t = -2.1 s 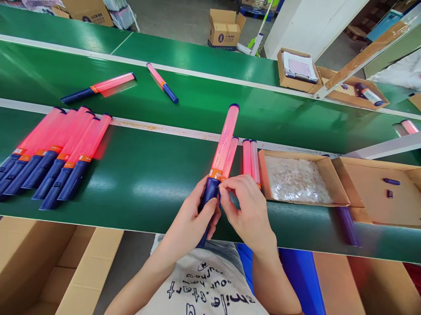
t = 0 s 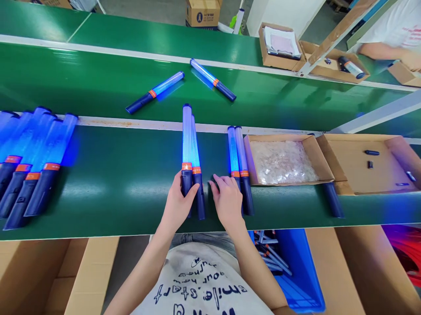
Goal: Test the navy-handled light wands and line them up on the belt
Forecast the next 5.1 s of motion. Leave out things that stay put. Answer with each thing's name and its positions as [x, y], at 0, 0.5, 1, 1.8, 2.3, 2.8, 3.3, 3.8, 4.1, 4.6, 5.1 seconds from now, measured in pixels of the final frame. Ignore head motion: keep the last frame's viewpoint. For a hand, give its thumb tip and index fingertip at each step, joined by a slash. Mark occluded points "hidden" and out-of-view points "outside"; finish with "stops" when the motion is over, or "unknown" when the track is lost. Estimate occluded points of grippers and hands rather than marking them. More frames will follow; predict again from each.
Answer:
navy-handled light wand: [187, 165] [186, 166] [186, 167] [185, 171] [188, 175] [181, 169] stops
navy-handled light wand: [197, 170] [195, 170] [198, 173] [201, 181] [203, 186] [200, 180] [196, 181] [196, 180] [196, 179] stops
left hand: [196, 182]/[188, 170] [195, 183]/[186, 171] [198, 187]/[192, 176] [195, 198]/[195, 184] [197, 203]/[197, 187] [190, 199]/[196, 182] [191, 202]/[194, 182] [190, 199]/[194, 185] [190, 198]/[193, 186] [189, 197]/[192, 183] [190, 196]/[191, 182]
right hand: [211, 181]/[212, 175] [213, 183]/[212, 183] [218, 182]/[213, 180] [215, 204]/[205, 201] [215, 206]/[217, 212] [209, 201]/[205, 200] [208, 203]/[201, 203] [209, 203]/[201, 201] [208, 202]/[202, 198] [208, 203]/[202, 202] [207, 203]/[200, 193]

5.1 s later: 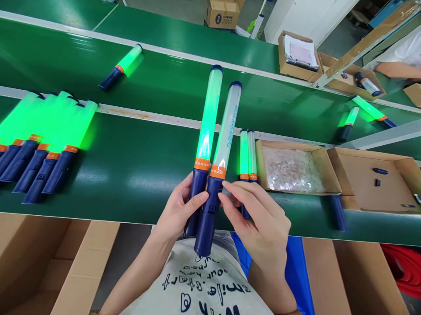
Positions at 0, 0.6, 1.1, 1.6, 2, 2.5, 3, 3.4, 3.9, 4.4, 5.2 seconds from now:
navy-handled light wand: [203, 164] [192, 161] [203, 164] [215, 160] [220, 166] [217, 166] [210, 164] [206, 165] stops
navy-handled light wand: [218, 172] [224, 169] [234, 170] [234, 170] [234, 170] [234, 170] [234, 170] [234, 170] [222, 173] [233, 173] [232, 172]
navy-handled light wand: [244, 175] [244, 175] [249, 173] [241, 170] [247, 180] [240, 178] [250, 168] [241, 169] stops
left hand: [210, 189]/[213, 176] [209, 179]/[197, 166] [218, 180]/[206, 169] [238, 184]/[226, 174] [240, 194]/[228, 179] [238, 192]/[225, 175] [228, 183]/[217, 175] [212, 184]/[202, 166] [213, 181]/[203, 166] [217, 184]/[208, 169] [207, 185]/[202, 167]
right hand: [226, 198]/[223, 187] [220, 196]/[231, 180] [242, 196]/[246, 201] [239, 203]/[242, 205] [247, 197]/[242, 196] [241, 202]/[242, 188] [244, 199]/[246, 188] [242, 193]/[245, 186] [220, 199]/[229, 195] [229, 187]/[224, 183] [242, 179]/[234, 176]

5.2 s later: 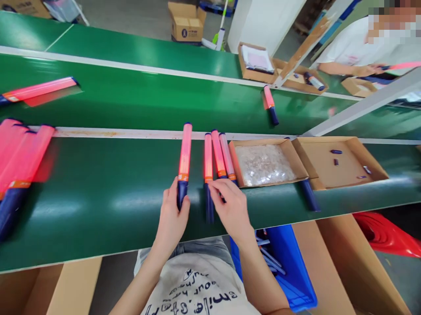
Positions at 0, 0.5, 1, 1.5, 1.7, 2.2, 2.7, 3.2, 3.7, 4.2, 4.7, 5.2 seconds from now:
navy-handled light wand: [184, 176] [187, 177] [194, 180] stops
navy-handled light wand: [20, 184] [20, 184] [13, 192] [82, 184] [123, 176] [162, 179] [170, 179] [169, 177] [168, 175] [162, 174] [177, 182] [180, 185]
left hand: [186, 195]/[179, 178] [190, 193]/[181, 178] [13, 217]/outside [81, 205]/[68, 199] [120, 200]/[109, 184] [164, 203]/[153, 187] [172, 204]/[163, 187] [170, 204]/[164, 187] [175, 205]/[163, 185] [176, 206]/[173, 187] [180, 212]/[183, 212] [183, 213]/[183, 218]
right hand: [217, 184]/[211, 182] [246, 172]/[245, 175] unknown

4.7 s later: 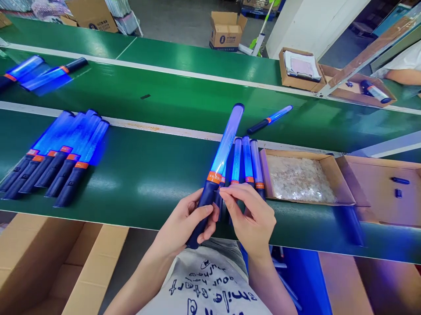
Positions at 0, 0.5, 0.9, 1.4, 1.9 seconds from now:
navy-handled light wand: [214, 178] [216, 180] [217, 180] [221, 181] [222, 182]
left hand: [217, 204]/[219, 205] [220, 205]/[218, 211] [221, 204]/[220, 206] [225, 208]/[222, 212] [224, 209]/[223, 213]
right hand: [224, 194]/[220, 194] [223, 197]/[215, 196] [222, 198]/[214, 195] [225, 198]/[223, 202] [226, 198]/[225, 202]

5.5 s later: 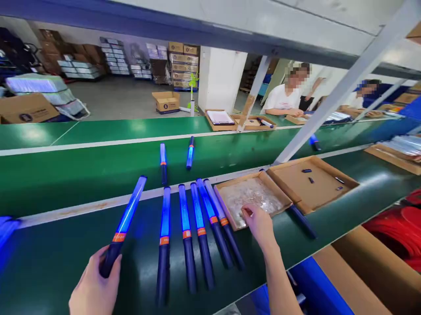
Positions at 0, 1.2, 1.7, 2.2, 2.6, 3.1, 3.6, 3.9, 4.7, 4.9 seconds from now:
navy-handled light wand: [119, 237] [137, 235] [138, 236] [140, 237] [140, 239] [155, 240] [152, 248] [157, 253] [206, 251] [211, 251]
left hand: [119, 254]/[110, 251] [146, 251]/[134, 244] [148, 250]/[137, 244] [148, 252]/[137, 245] [148, 254]/[138, 246] [172, 252]/[161, 241] [185, 254]/[173, 240] [190, 260]/[180, 243] [212, 269]/[206, 248] [204, 267]/[202, 249]
right hand: [245, 210]/[244, 210] [242, 202]/[242, 205] [240, 204]/[242, 206] [242, 206]/[243, 208] [238, 213]/[240, 215] [202, 237]/[203, 243] [187, 263]/[186, 271] [189, 278]/[186, 274] [241, 253]/[238, 251] [241, 257]/[238, 257]

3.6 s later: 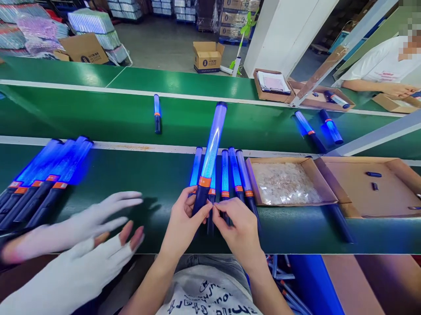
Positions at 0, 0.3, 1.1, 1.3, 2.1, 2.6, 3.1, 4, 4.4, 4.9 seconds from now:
navy-handled light wand: [205, 182] [208, 187] [237, 198] [238, 199] [239, 201] [239, 199] [238, 199] [236, 201] [234, 201] [231, 200]
left hand: [215, 202]/[203, 189] [218, 208]/[208, 193] [236, 221]/[232, 204] [227, 218]/[229, 204] [243, 224]/[230, 208] [241, 223]/[233, 209] [239, 223]/[231, 211] [236, 224]/[230, 211] stops
right hand: [215, 209]/[213, 214] [215, 220]/[214, 216] [269, 219]/[268, 216] [268, 222]/[266, 221] [258, 223]/[258, 222] [248, 221]/[247, 221] [241, 224]/[238, 221] [238, 221]/[237, 220] [236, 219]/[236, 221] [234, 218]/[234, 219]

